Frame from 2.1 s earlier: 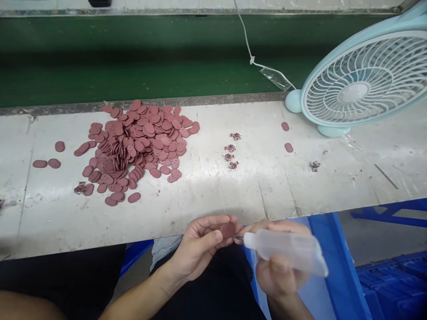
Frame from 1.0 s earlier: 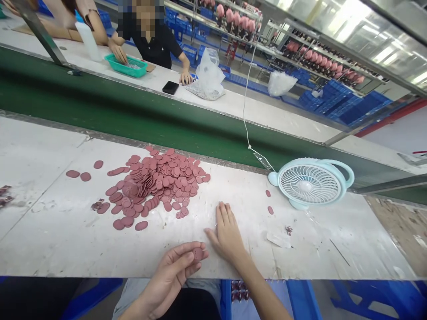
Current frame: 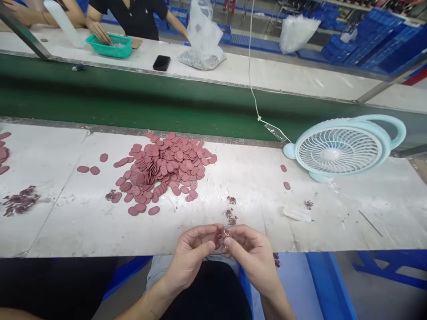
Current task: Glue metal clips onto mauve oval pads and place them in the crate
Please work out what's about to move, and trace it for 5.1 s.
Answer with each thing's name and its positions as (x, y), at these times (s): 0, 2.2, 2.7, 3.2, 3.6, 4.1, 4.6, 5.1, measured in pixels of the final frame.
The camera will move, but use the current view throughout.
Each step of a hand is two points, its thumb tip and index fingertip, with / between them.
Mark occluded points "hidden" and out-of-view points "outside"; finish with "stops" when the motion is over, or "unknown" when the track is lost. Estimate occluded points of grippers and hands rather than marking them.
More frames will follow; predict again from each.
translucent glue bottle: (296, 214) (296, 214) (296, 214) (296, 214) (296, 214) (296, 214) (304, 237) (286, 242)
mauve oval pad: (219, 238) (312, 280) (294, 267) (287, 261) (291, 262) hidden hidden hidden
mauve oval pad: hidden hidden (202, 203) (203, 215) (197, 214) (220, 236) (237, 244) (238, 242)
small metal clip: (225, 234) (318, 283) (299, 267) (292, 260) (296, 261) hidden hidden hidden
left hand: (215, 242)/(215, 230) (198, 201)/(195, 195) (204, 203)/(197, 197) (207, 217)/(199, 209) (199, 217)/(192, 205) (219, 235)/(220, 226) (235, 248)/(238, 234) (237, 251)/(237, 235)
right hand: (224, 242)/(223, 237) (317, 283)/(318, 280) (295, 263)/(294, 262) (285, 255)/(288, 253) (294, 254)/(295, 253) (298, 225)/(302, 212) (302, 231)/(292, 230) (284, 240)/(274, 234)

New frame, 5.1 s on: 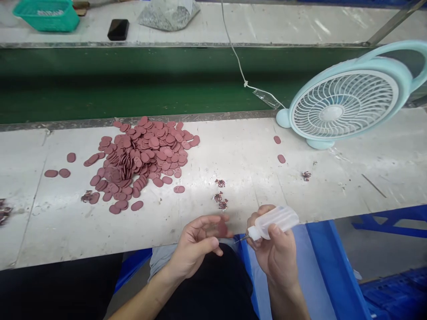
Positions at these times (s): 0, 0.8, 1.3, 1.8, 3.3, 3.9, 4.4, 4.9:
translucent glue bottle: (274, 222) (269, 245) (271, 243) (273, 241) (258, 189) stops
mauve oval pad: (222, 228) (222, 235) (221, 234) (220, 235) (207, 229) (214, 231) (212, 230) (212, 227)
small metal clip: (222, 204) (222, 204) (222, 204) (222, 204) (223, 229) (218, 227) (217, 225) (217, 222)
left hand: (220, 238)/(221, 221) (218, 236)/(221, 224) (217, 236)/(221, 225) (215, 236)/(219, 225) (204, 235)/(205, 223) (209, 239)/(208, 237) (209, 237)/(210, 242) (211, 233)/(212, 235)
right hand: (270, 222)/(261, 215) (248, 242)/(257, 225) unknown

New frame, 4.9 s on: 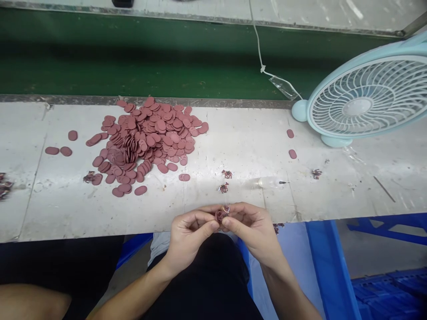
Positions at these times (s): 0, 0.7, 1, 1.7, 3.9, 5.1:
translucent glue bottle: (266, 183) (266, 183) (266, 183) (266, 183) (278, 237) (271, 183)
mauve oval pad: (220, 217) (312, 240) (295, 231) (292, 229) hidden hidden
mauve oval pad: (184, 177) (192, 179) (194, 184) (198, 200) (217, 220) (200, 212)
small metal clip: (224, 212) (312, 239) (295, 230) (292, 228) hidden hidden
left hand: (218, 223)/(220, 225) (192, 183)/(191, 177) unknown
right hand: (225, 221)/(223, 213) (312, 239)/(313, 238) (291, 227)/(293, 226) (293, 221)/(295, 219) (254, 234)/(250, 214) (263, 189)/(251, 189)

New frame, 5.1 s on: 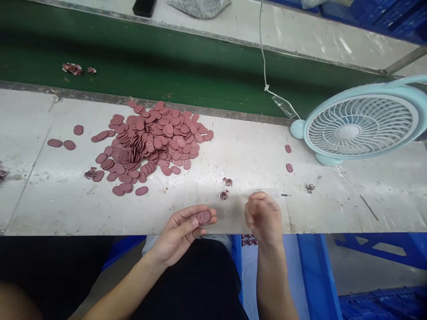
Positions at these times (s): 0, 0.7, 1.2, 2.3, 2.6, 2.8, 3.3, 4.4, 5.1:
mauve oval pad: (204, 217) (211, 218) (218, 224) (266, 232) (305, 254) (311, 264) (286, 251) (281, 242) (278, 236)
small metal clip: (223, 196) (228, 227) (223, 221) (266, 230) (304, 253) (310, 263) (285, 249) (281, 241) (277, 235)
left hand: (200, 219)/(206, 207) (208, 225)/(211, 209) (214, 232)/(213, 226) (186, 185)/(182, 168) (191, 184)/(187, 163) (198, 184)/(194, 159) (209, 213)/(214, 189) (208, 202)/(210, 194) (208, 202)/(211, 195)
right hand: (263, 199)/(252, 197) (230, 231)/(227, 226) (223, 232)/(221, 224) (271, 232)/(273, 227) (310, 257)/(312, 254) (313, 264)/(314, 262) (284, 247)/(284, 246) (276, 239)/(280, 239) (273, 236)/(277, 236)

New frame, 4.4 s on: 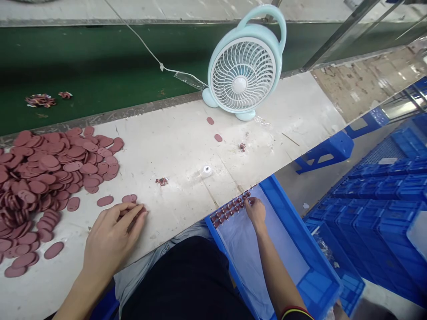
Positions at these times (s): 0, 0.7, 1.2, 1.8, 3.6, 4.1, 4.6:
bunch of metal clips: (44, 100) (44, 100) (44, 100) (44, 100) (128, 90) (145, 125) (162, 152)
right hand: (246, 201)/(249, 199) (243, 200)/(247, 198) (244, 200)/(247, 198) (245, 204)/(248, 203) (122, 93)/(129, 88) (132, 125)/(139, 120) (151, 227)/(153, 220)

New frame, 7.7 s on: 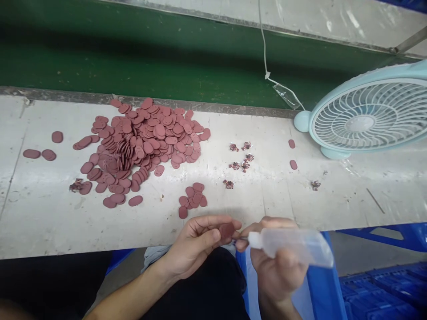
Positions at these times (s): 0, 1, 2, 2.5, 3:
translucent glue bottle: (292, 245) (276, 194) stops
mauve oval pad: (227, 231) (202, 215) (218, 224) (219, 226) (220, 226)
small metal clip: (229, 185) (233, 190) (223, 221) stops
left hand: (221, 231)/(230, 218) (199, 217)/(203, 208) (215, 231)/(211, 225) (215, 231)/(214, 231) (214, 232)/(216, 232)
right hand: (293, 236)/(271, 222) (232, 193)/(231, 191) (225, 230)/(222, 222) (225, 231)/(221, 222) (225, 232)/(224, 225)

